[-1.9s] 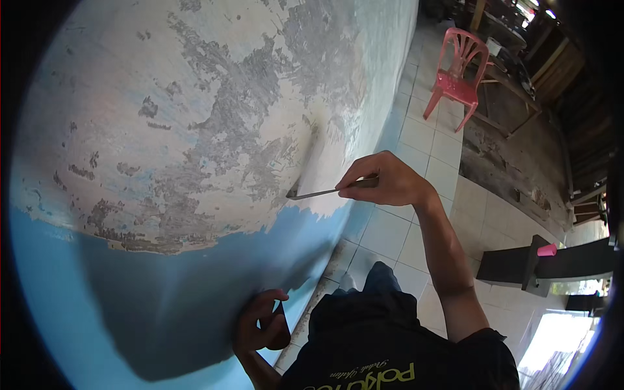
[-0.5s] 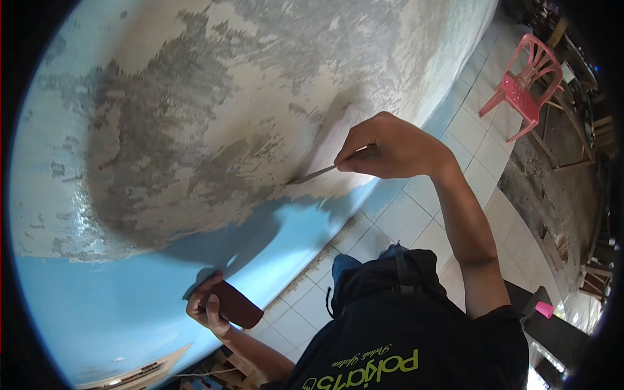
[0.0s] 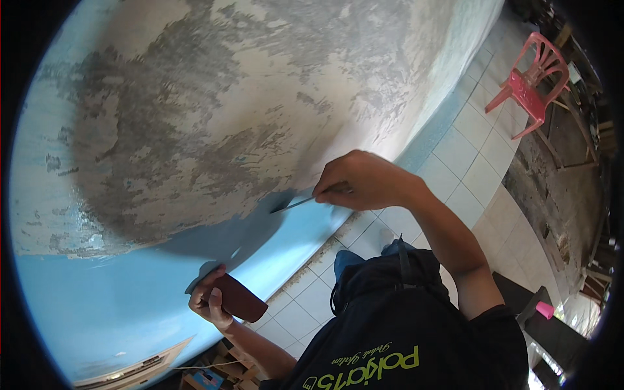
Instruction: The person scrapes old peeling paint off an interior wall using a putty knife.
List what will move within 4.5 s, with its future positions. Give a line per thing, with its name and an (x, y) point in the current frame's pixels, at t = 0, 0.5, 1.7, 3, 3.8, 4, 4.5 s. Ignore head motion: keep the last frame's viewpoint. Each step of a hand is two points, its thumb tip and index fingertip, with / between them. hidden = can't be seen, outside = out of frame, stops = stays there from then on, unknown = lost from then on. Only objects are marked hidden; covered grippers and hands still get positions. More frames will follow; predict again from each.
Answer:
metal putty knife: (312, 199) (351, 220) (252, 246) (258, 240) (261, 232) stops
left hand: (217, 291)/(220, 282) (230, 290)/(227, 285) (236, 301)/(234, 295) (241, 308)/(234, 302) (239, 303)/(231, 300) stops
right hand: (328, 198)/(326, 191) (355, 223)/(347, 213) (245, 276)/(249, 246) (260, 263)/(262, 241) (263, 258)/(266, 236) stops

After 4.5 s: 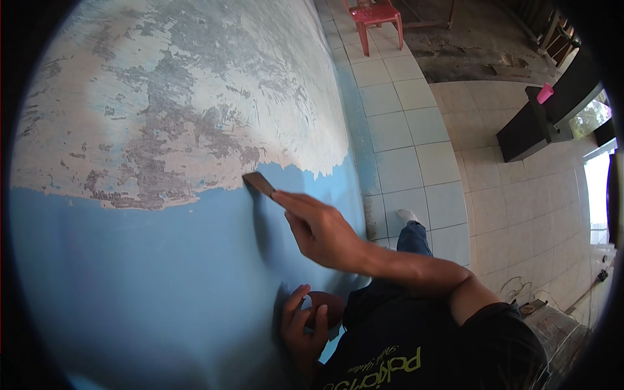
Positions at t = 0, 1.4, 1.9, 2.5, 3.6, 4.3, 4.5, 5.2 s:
metal putty knife: (273, 194) (279, 207) (276, 200) (277, 204) (276, 198) (274, 185) (275, 198) (275, 181)

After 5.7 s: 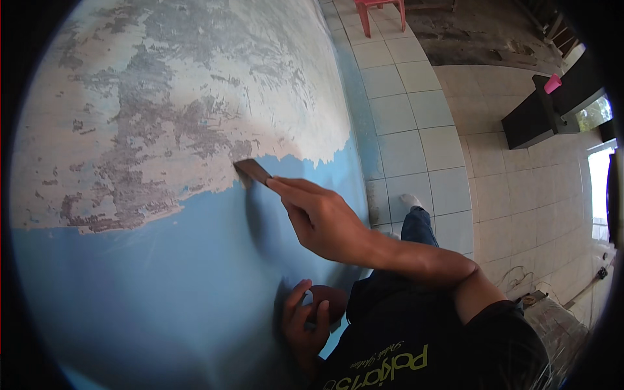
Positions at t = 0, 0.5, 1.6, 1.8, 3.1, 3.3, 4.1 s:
metal putty knife: (268, 179) (264, 182) (265, 187) (263, 194) (273, 197) (273, 191) (273, 188)
right hand: (291, 211)/(272, 185) (287, 218)/(268, 190) (288, 212)/(269, 189) (287, 217)/(268, 192) (294, 218)/(278, 196) stops

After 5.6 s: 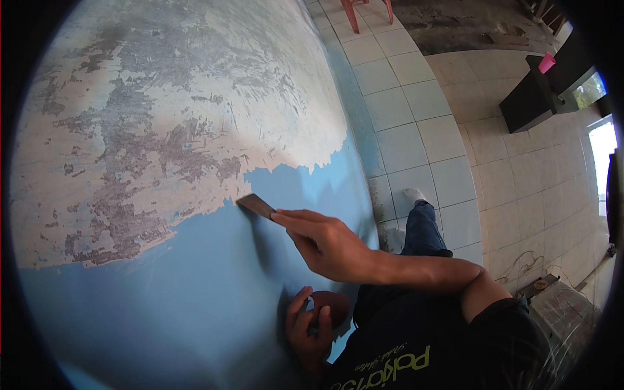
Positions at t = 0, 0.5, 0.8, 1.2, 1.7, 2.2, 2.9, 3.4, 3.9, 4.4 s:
metal putty knife: (272, 214) (272, 208) (274, 212) (272, 198) (272, 198) (273, 204) (270, 191) (270, 194) (270, 201) (269, 209)
right hand: (294, 229)/(276, 210) (294, 229)/(277, 208) (294, 227)/(278, 208) (293, 220)/(276, 202) (293, 218)/(276, 199) (292, 213)/(275, 195) (291, 215)/(275, 197) (291, 220)/(274, 201) (291, 222)/(273, 202) (289, 223)/(271, 204)

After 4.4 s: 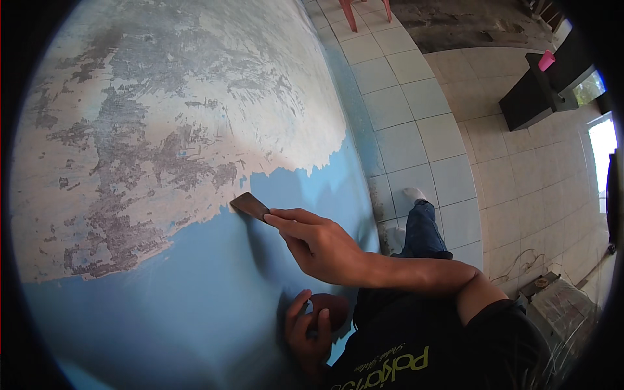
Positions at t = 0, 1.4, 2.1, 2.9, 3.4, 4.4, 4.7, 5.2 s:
metal putty knife: (266, 214) (265, 206) (266, 197) (269, 188) (269, 195) (271, 204) stops
right hand: (287, 227)/(268, 209) (284, 223)/(267, 204) (287, 221)/(269, 202) (288, 212)/(271, 192) (290, 218)/(275, 201) (291, 223)/(276, 206) (292, 215)/(276, 198) (291, 214)/(276, 198)

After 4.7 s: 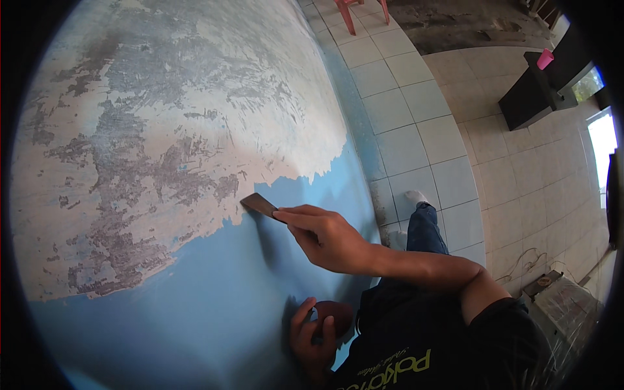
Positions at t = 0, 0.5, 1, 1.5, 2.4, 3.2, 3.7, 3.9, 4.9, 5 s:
metal putty knife: (274, 212) (275, 212) (273, 200) (273, 190) (274, 202) (279, 197) (285, 211) (281, 205) (279, 215) (281, 227)
reddish-brown sandpaper sheet: (331, 319) (331, 317) (331, 317) (330, 315) (330, 316) (330, 317) (317, 317) (304, 318) (312, 322) (311, 322)
left hand: (330, 316)/(323, 322) (329, 316)/(322, 322) (330, 315)/(324, 320) (331, 316)/(324, 321) (330, 315)/(322, 318) (330, 311)/(318, 305) (316, 314)/(307, 316) (302, 317)/(295, 319) (308, 333)/(300, 330) (308, 333)/(299, 329)
right hand: (294, 225)/(278, 209) (294, 224)/(278, 208) (293, 221)/(277, 205) (292, 212)/(277, 196) (294, 219)/(280, 203) (296, 214)/(282, 200) (302, 225)/(288, 204) (300, 225)/(284, 204) (298, 231)/(283, 216) (300, 242)/(285, 227)

